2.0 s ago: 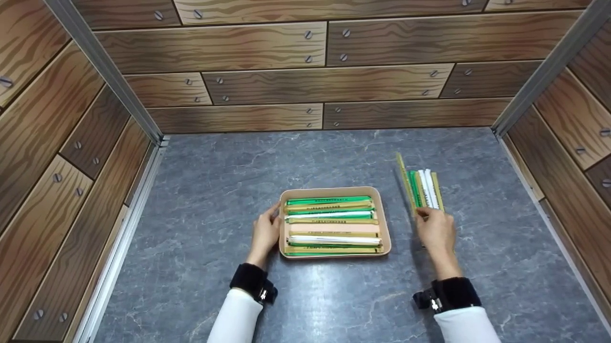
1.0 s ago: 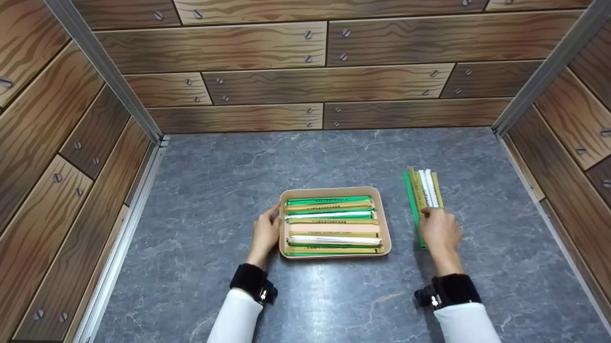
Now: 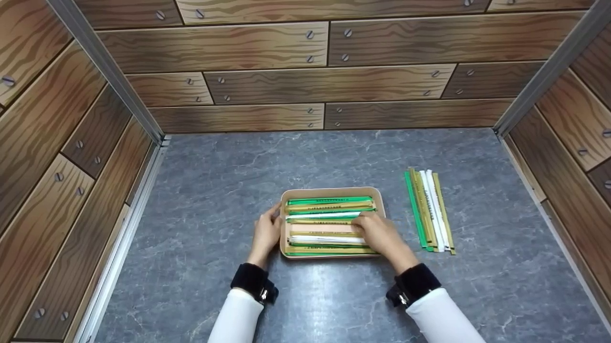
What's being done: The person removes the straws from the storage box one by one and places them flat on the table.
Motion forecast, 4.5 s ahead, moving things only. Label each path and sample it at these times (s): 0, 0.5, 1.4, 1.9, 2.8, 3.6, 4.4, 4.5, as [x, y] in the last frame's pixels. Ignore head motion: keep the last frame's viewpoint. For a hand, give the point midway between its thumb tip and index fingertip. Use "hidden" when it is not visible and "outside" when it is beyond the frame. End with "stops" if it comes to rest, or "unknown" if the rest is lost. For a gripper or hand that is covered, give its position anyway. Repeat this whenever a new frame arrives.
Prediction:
gold paper-wrapped straw: [332, 222] [332, 223] [342, 202] [395, 178] [418, 205] stops
left hand: [290, 212] [290, 212] [290, 212] [290, 212] [290, 212] [290, 213] [294, 205] [297, 202]
right hand: [360, 230] [364, 228] [365, 218] [408, 204] [429, 217] [412, 213] [390, 210] [390, 210]

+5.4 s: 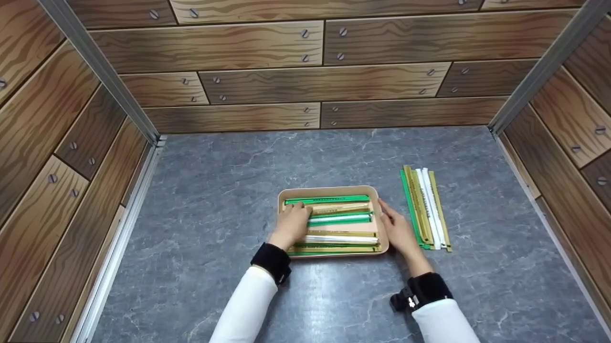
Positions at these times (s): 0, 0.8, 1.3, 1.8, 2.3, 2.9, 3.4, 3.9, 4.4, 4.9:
gold paper-wrapped straw: [327, 207] [327, 212] [268, 188] [240, 211] stops
white paper-wrapped straw: [327, 218] [327, 218] [327, 218] [327, 218] [327, 218] [327, 218] [327, 218] [327, 221] [329, 231] [329, 205]
left hand: [317, 219] [314, 221] [279, 209] [249, 222] [248, 226] [261, 212] [311, 219] [313, 226] [311, 228] [313, 219]

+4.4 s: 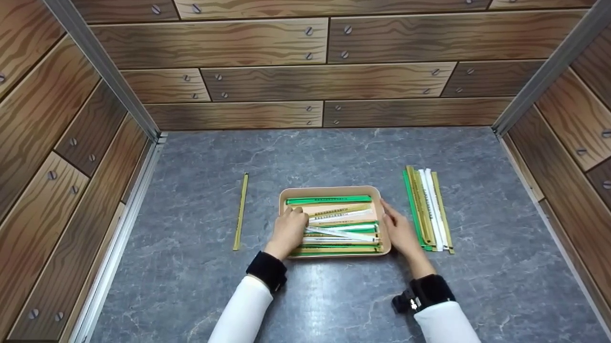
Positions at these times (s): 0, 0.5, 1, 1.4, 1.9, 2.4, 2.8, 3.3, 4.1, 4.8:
white paper-wrapped straw: [332, 232] [333, 206] [272, 177] [244, 199] [245, 209] stops
left hand: [312, 228] [315, 219] [277, 202] [255, 215] [255, 221] [254, 224] [262, 220] [315, 229] [314, 233] [311, 235]

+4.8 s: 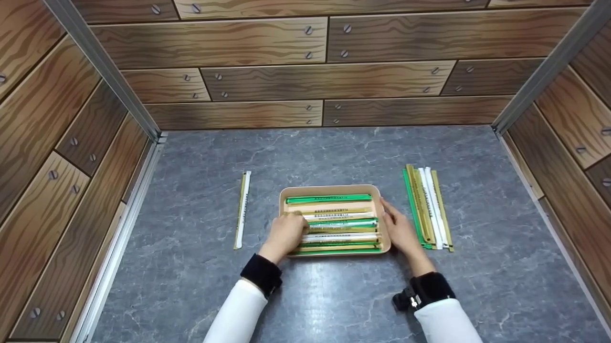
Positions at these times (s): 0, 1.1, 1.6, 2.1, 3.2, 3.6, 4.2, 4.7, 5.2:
gold paper-wrapped straw: [332, 229] [233, 191] [232, 210] stops
white paper-wrapped straw: hidden [331, 233] [331, 233] [331, 233] [331, 233] [331, 233] [331, 231] [331, 223] [327, 203]
left hand: [311, 234] [242, 221] [237, 234] [242, 233] [314, 229] [316, 232] [314, 229] [311, 233] [303, 222]

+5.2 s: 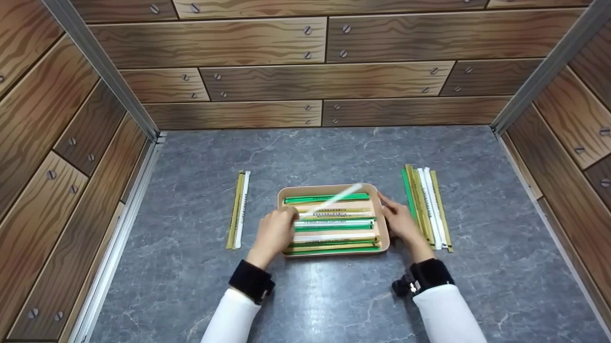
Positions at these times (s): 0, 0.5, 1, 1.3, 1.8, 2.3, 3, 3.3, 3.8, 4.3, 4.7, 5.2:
white paper-wrapped straw: [327, 203] [235, 184] [229, 207] stops
green paper-wrapped straw: hidden [328, 223] [328, 223] [328, 223] [328, 223] [328, 223] [329, 221] [330, 225] [325, 205] [261, 164] [227, 187] [226, 205]
left hand: [302, 222] [242, 214] [238, 228] [241, 228] [293, 218] [311, 224] [310, 226] [310, 226] [310, 221] [262, 200] [237, 211] [232, 224]

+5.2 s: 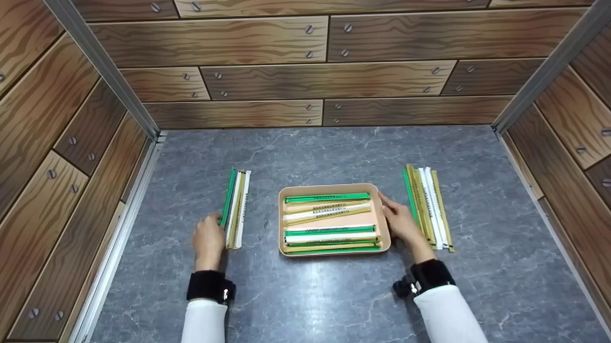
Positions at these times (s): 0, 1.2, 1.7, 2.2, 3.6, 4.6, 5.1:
white paper-wrapped straw: [330, 232] [330, 232] [330, 232] [330, 233] [246, 186] [225, 209] [225, 208]
left hand: [233, 224] [287, 219] [317, 228] [313, 235] [255, 215] [232, 230] [254, 217]

